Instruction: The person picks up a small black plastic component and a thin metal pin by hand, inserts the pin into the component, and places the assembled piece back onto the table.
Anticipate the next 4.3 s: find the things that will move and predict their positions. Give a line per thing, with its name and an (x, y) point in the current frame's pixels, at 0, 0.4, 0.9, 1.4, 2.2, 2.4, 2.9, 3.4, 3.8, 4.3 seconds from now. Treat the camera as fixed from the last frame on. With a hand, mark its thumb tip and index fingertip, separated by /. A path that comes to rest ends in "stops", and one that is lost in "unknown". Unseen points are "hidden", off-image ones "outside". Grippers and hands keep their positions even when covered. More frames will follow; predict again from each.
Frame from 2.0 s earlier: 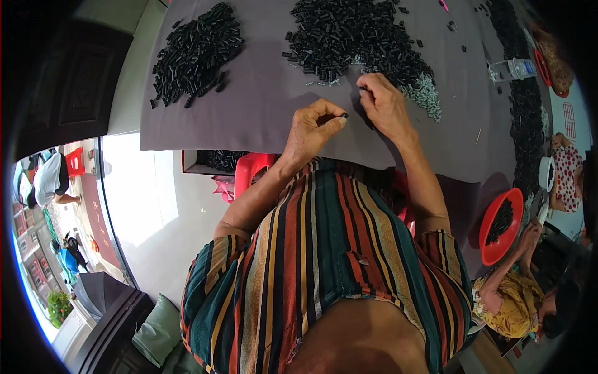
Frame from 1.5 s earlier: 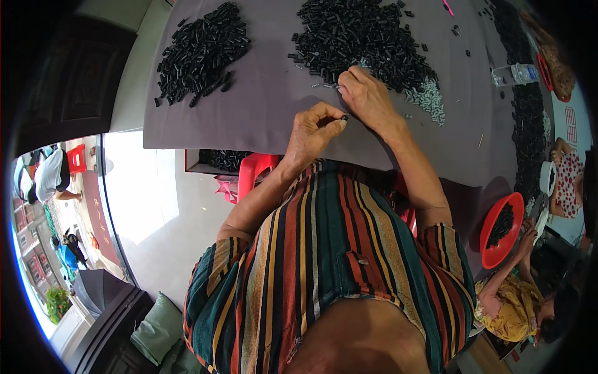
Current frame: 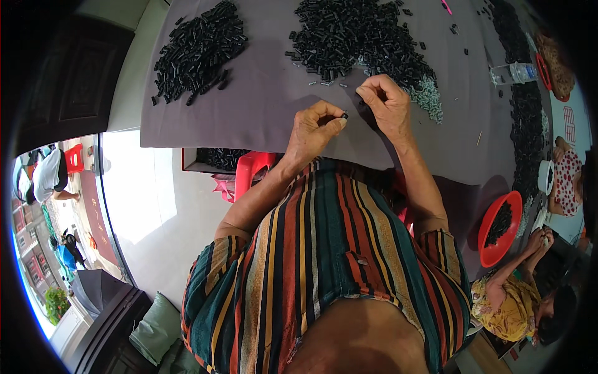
small black plastic component: (345, 116) (344, 112) (345, 103) (349, 100) stops
left hand: (343, 119)/(343, 117) (343, 114)/(342, 112) (347, 105)/(343, 100) (351, 103)/(345, 97) (350, 97)/(345, 93) (349, 98)/(346, 94) stops
right hand: (361, 87)/(364, 86) (360, 96)/(359, 91) (352, 106)/(356, 106) (357, 101)/(360, 110) (357, 97)/(358, 97) (357, 98)/(356, 103) (357, 100)/(357, 102) stops

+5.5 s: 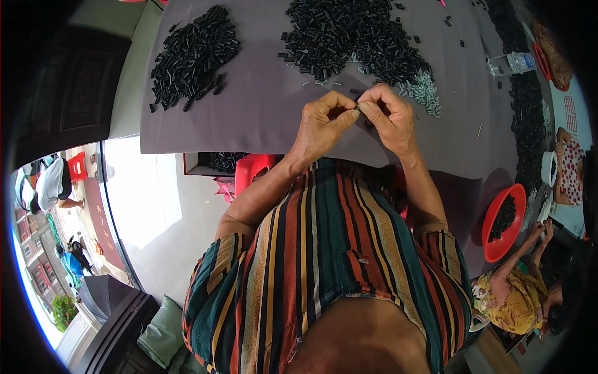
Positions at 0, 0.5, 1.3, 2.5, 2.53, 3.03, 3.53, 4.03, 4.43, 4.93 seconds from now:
small black plastic component: (357, 108) (360, 114) (360, 113) (353, 112) (353, 112) hidden hidden hidden (343, 113) (345, 114)
left hand: (356, 110)/(352, 108) (357, 116)/(356, 114) (359, 116)/(355, 115) (355, 111)/(353, 109) (356, 111)/(353, 109) (359, 122)/(357, 120) (356, 122)/(352, 120) (353, 124)/(351, 123) (342, 116)/(338, 116) (344, 116)/(340, 116)
right hand: (362, 100)/(365, 99) (365, 106)/(367, 107) (366, 107)/(369, 109) (363, 109)/(367, 107) (364, 109)/(367, 107) (362, 113)/(365, 112) (360, 119)/(359, 111) (355, 123)/(357, 115) (378, 100)/(379, 96) (377, 85)/(380, 83)

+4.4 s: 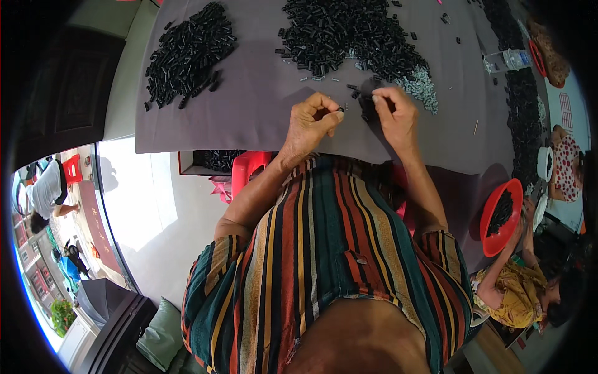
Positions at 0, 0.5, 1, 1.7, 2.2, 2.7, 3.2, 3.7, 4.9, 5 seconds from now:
small black plastic component: (341, 109) (343, 110) (362, 114) (371, 113) (372, 120) stops
small black plastic component: hidden (374, 81) (385, 96) (378, 109) (376, 118) stops
left hand: (340, 112)/(336, 112) (342, 112)/(338, 112) (361, 116)/(360, 113) (369, 114)/(370, 113) (368, 118)/(371, 119) (371, 115)/(372, 117) (374, 123)/(376, 118) (373, 128)/(374, 120) (371, 123)/(370, 117) (371, 123)/(370, 117)
right hand: (376, 96)/(376, 91) (375, 81)/(378, 79) (389, 93)/(382, 85) (383, 106)/(381, 98) (380, 113)/(378, 108) (382, 112)/(381, 106) (384, 116)/(385, 109) (386, 120)/(386, 108) (380, 116)/(380, 107) (380, 116)/(381, 107)

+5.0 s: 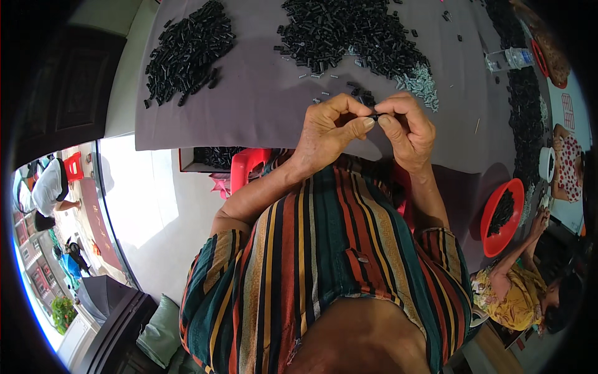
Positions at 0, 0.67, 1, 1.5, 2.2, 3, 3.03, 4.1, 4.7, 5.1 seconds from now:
small black plastic component: (372, 117) (368, 117) (364, 117) (367, 113) (370, 119) (367, 119) (367, 119) hidden hidden (254, 74)
left hand: (370, 120)/(369, 115) (369, 119)/(363, 119) (364, 117)/(357, 115) (366, 116)/(361, 114) (364, 116)/(366, 122) (362, 120)/(365, 121) (362, 119)/(365, 121) (357, 132)/(358, 133) (348, 127)/(347, 127) (256, 77)/(250, 77)
right hand: (380, 113)/(380, 104) (374, 111)/(377, 108) (371, 106)/(374, 109) (374, 106)/(377, 111) (376, 117)/(376, 115) (379, 117)/(375, 113) (379, 118)/(375, 111) (353, 134)/(368, 133) (359, 136)/(369, 124) (405, 102)/(407, 96)

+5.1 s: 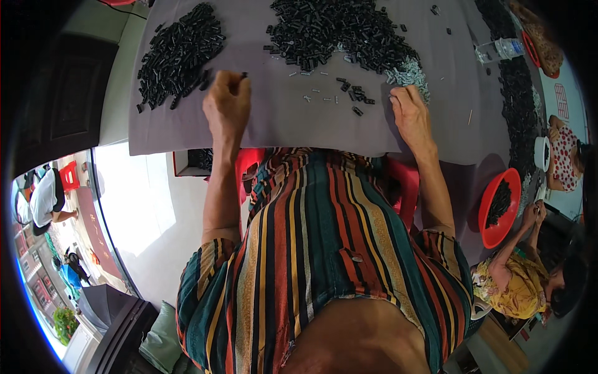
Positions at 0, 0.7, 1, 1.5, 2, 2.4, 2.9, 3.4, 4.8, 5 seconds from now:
small black plastic component: (244, 75) (214, 84) stops
left hand: (247, 78)/(240, 78) (357, 114)/(354, 108) (359, 118)/(357, 116) (370, 113)/(365, 115) (375, 113)/(367, 120) (372, 111)/(363, 115) (366, 79)/(365, 71) (308, 83)/(310, 79) (350, 103)/(350, 97) (344, 104)/(341, 95)
right hand: (396, 96)/(398, 91) (369, 116)/(370, 109) (365, 121)/(365, 112) (374, 118)/(375, 114) (379, 116)/(381, 118) (378, 115)/(378, 117) (395, 102)/(388, 99) (385, 103)/(384, 102) (366, 102)/(369, 96) (359, 107)/(362, 102)

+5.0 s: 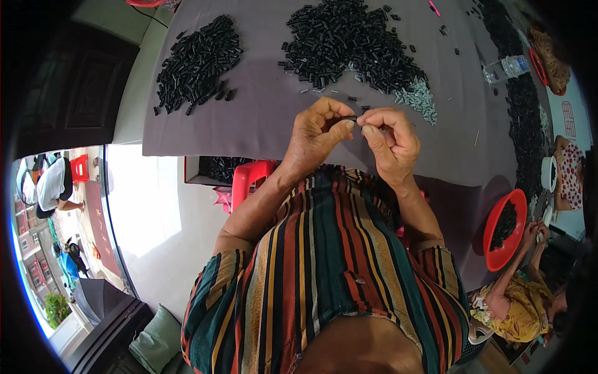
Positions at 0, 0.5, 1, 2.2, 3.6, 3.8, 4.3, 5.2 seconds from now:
small black plastic component: (352, 119) (348, 125) (353, 131) (362, 147) (352, 140) (354, 144) (352, 150) (354, 154)
small black plastic component: hidden hidden hidden hidden (362, 132) (363, 138) (359, 145) (361, 148)
left hand: (352, 121)/(349, 113) (353, 127)/(351, 120) (356, 135)/(354, 126) (359, 148)/(359, 143) (350, 145)/(350, 141) (350, 149)/(350, 143) (351, 154)/(351, 148) (353, 159)/(352, 151)
right hand: (366, 124)/(369, 119) (364, 131)/(367, 125) (367, 124)/(367, 117) (355, 95)/(358, 91) (369, 129)/(372, 111) (365, 136)/(367, 125) (365, 143)/(368, 139) (364, 148)/(364, 135)

